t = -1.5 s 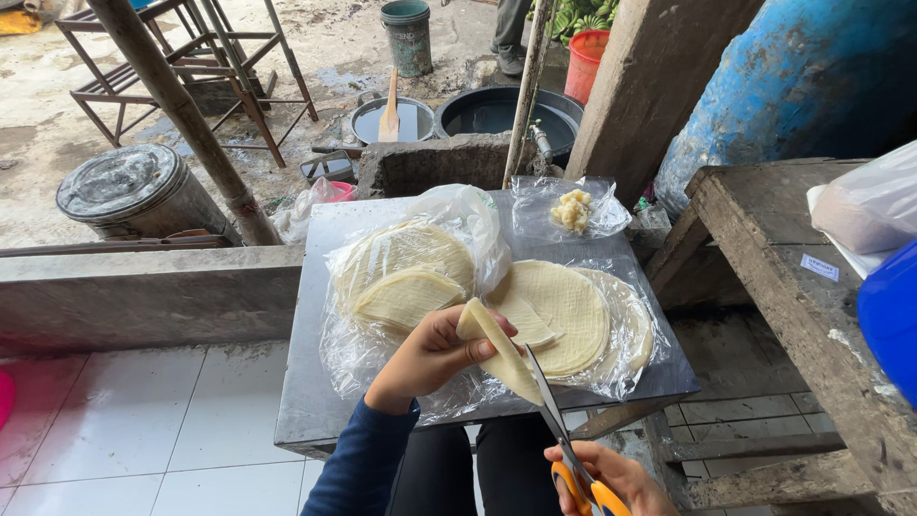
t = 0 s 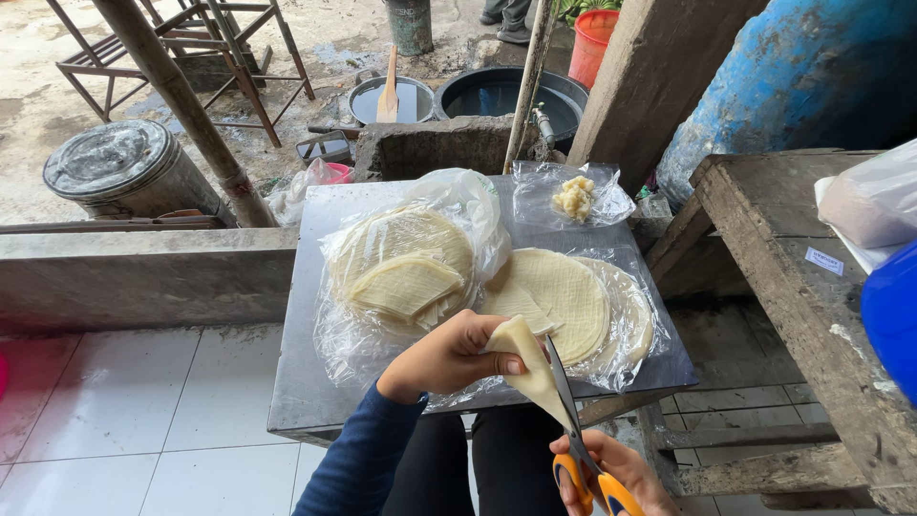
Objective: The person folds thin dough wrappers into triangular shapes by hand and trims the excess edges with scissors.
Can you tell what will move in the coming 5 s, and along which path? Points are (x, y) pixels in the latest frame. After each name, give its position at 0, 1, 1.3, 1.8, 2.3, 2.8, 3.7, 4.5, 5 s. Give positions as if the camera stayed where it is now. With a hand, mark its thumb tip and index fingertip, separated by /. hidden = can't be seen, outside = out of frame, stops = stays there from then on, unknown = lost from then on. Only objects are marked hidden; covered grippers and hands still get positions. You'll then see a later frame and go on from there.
orange-handled scissors: (579, 446) (583, 430) (657, 401) (631, 404) (615, 403) (567, 309) stops
thin pale dough wrapper: (532, 367) (548, 392) (518, 283) (508, 279) (518, 287) stops
thin pale dough wrapper: hidden hidden hidden hidden hidden (394, 278) (381, 278) (371, 283) (413, 298)
left hand: (523, 371)/(536, 358) (536, 394)/(534, 379) (511, 280)/(514, 271) (510, 279)/(506, 265) (439, 288)/(423, 250) (438, 290)/(437, 265) (361, 272)/(349, 252) (353, 290)/(333, 267) (409, 285)/(395, 265)
right hand: (654, 513)/(560, 444) (607, 492)/(564, 430) (667, 455)/(636, 392) (638, 453)/(611, 399) (617, 451)/(595, 400) (565, 322)/(576, 299) (375, 262)/(375, 253) (396, 299)/(383, 294) (419, 280)/(411, 272)

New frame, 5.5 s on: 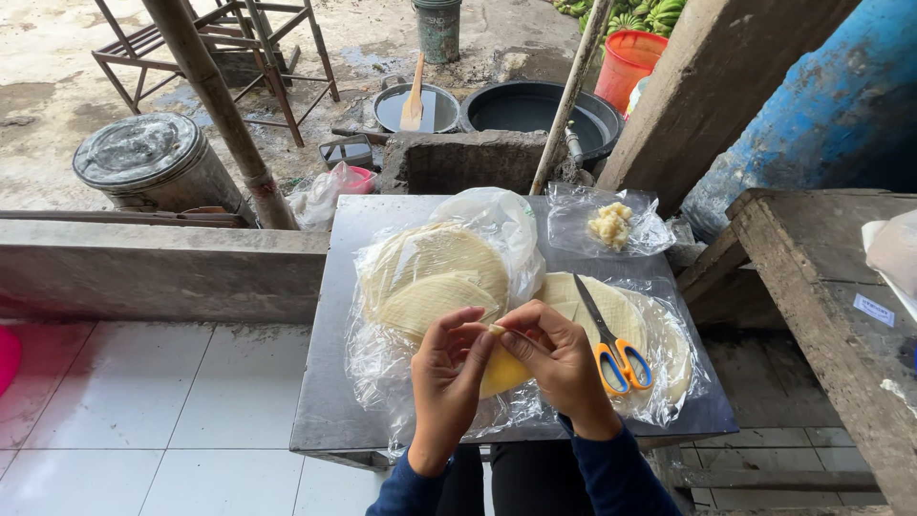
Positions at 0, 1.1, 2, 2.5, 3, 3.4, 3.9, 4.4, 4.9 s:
orange-handled scissors: (609, 340) (602, 334) (619, 451) (608, 442) (609, 446) (606, 452) (602, 456) (615, 456) (676, 424)
thin pale dough wrapper: (500, 364) (545, 322) (544, 302) (563, 320) (583, 350) (583, 356) (599, 369) (612, 403) (569, 310)
left hand: (491, 338)/(479, 309) (534, 328)/(544, 320) (535, 311)/(542, 286) (560, 333)/(570, 310) (578, 363)/(598, 331) (577, 371)/(596, 346) (586, 378)/(608, 358) (596, 414)/(611, 400) (564, 311)/(557, 283)
right hand: (507, 336)/(502, 327) (604, 366)/(622, 349) (626, 493)/(588, 439) (631, 477)/(582, 441) (620, 485)/(581, 445) (624, 500)/(580, 451) (604, 486)/(573, 451) (619, 488)/(583, 450) (682, 478)/(647, 413)

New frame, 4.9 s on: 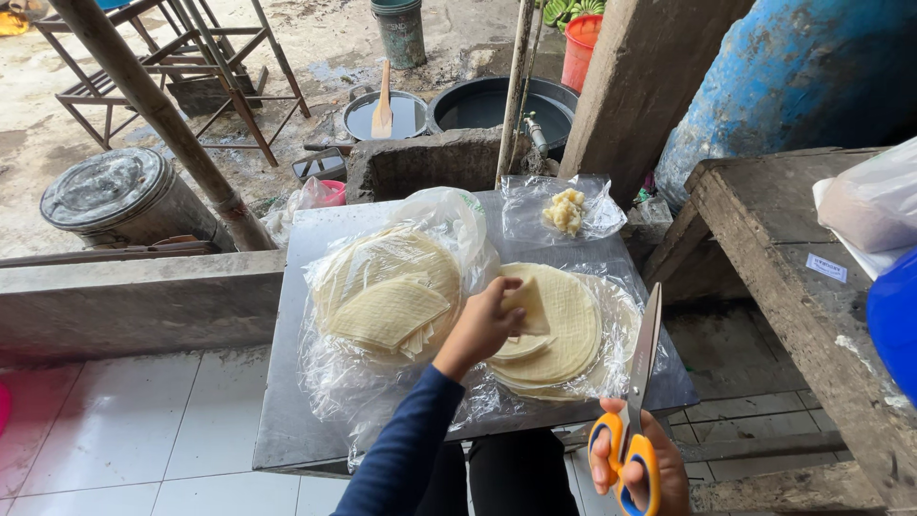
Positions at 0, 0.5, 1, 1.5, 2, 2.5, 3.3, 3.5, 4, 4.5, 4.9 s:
orange-handled scissors: (632, 411) (613, 408) (592, 335) (573, 320) stops
thin pale dough wrapper: (524, 305) (502, 317) stops
thin pale dough wrapper: hidden hidden hidden (377, 277) (387, 251) (407, 318) (419, 330) (427, 325) (478, 369) (485, 382) (473, 387)
left hand: (522, 307)/(516, 279) (405, 303)/(399, 261) (433, 292)/(448, 281) (378, 247)/(385, 223) (368, 264)/(376, 244) (404, 319)/(410, 297) (415, 350)/(417, 318) (416, 333)/(418, 309) (442, 363)/(482, 343) (447, 371)/(503, 356) (440, 371)/(493, 350)
right hand: (636, 465)/(608, 403) (603, 433)/(599, 394) (590, 362)/(606, 332) (464, 344)/(485, 270) (407, 260)/(409, 251) (431, 338)/(438, 329) (441, 338)/(433, 328) (435, 309)/(432, 302) (479, 353)/(481, 333) (508, 355)/(522, 327) (519, 357)/(524, 345)

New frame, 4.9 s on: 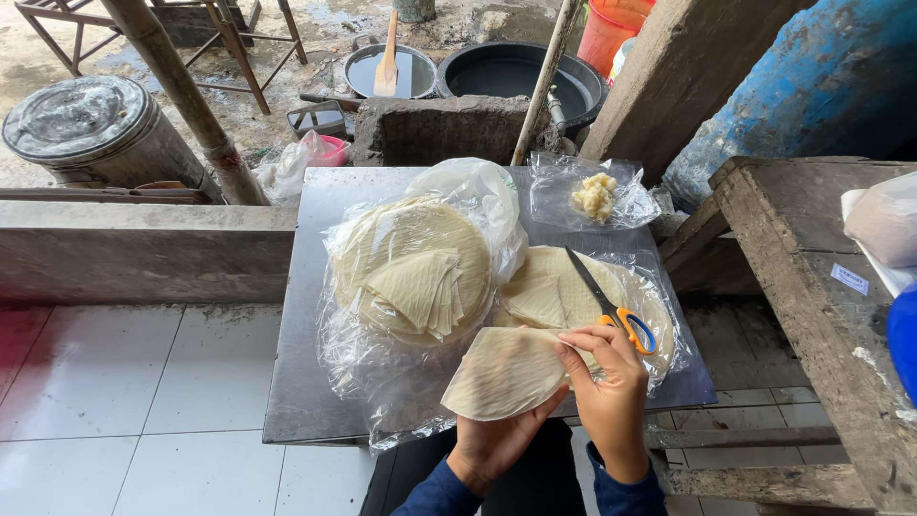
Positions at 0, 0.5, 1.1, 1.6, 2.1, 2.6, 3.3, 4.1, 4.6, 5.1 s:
orange-handled scissors: (612, 311) (612, 311) (612, 311) (612, 311) (612, 311) (612, 311) (612, 311) (610, 309) (626, 335) (626, 335)
thin pale dough wrapper: (506, 374) (510, 377) (500, 376) (504, 382) (514, 380) (514, 380) (514, 371) (509, 378) (515, 445) outside
left hand: (470, 356)/(525, 336) (455, 354)/(521, 331) (494, 362)/(538, 348) (487, 362)/(531, 335) (470, 358)/(533, 335) (473, 358)/(536, 338) (490, 363)/(521, 337) (489, 378)/(503, 345) (536, 462)/(512, 417) (441, 488)/(465, 456)
right hand: (559, 346)/(565, 335) (572, 346)/(567, 339) (525, 357)/(523, 343) (554, 349)/(547, 343) (572, 349)/(566, 341) (564, 350)/(571, 334) (522, 385)/(530, 376) (613, 334)/(632, 318) (528, 451)/(525, 413) (497, 511)/(490, 496)

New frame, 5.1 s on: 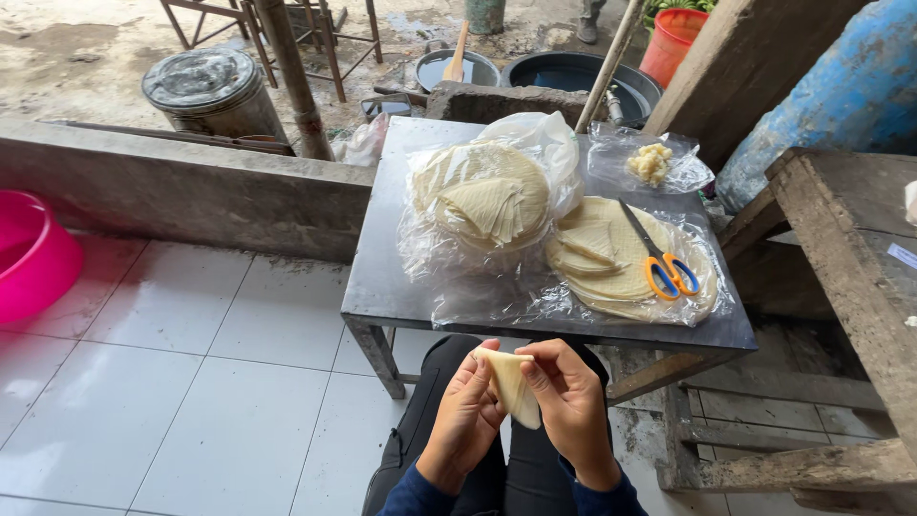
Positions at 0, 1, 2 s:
thin pale dough wrapper: (512, 383) (484, 407) (422, 348)
left hand: (477, 357)/(498, 342) (481, 396)/(484, 371) (411, 348)/(416, 327)
right hand: (524, 364)/(520, 357) (495, 393)/(483, 383) (663, 276)/(678, 267)

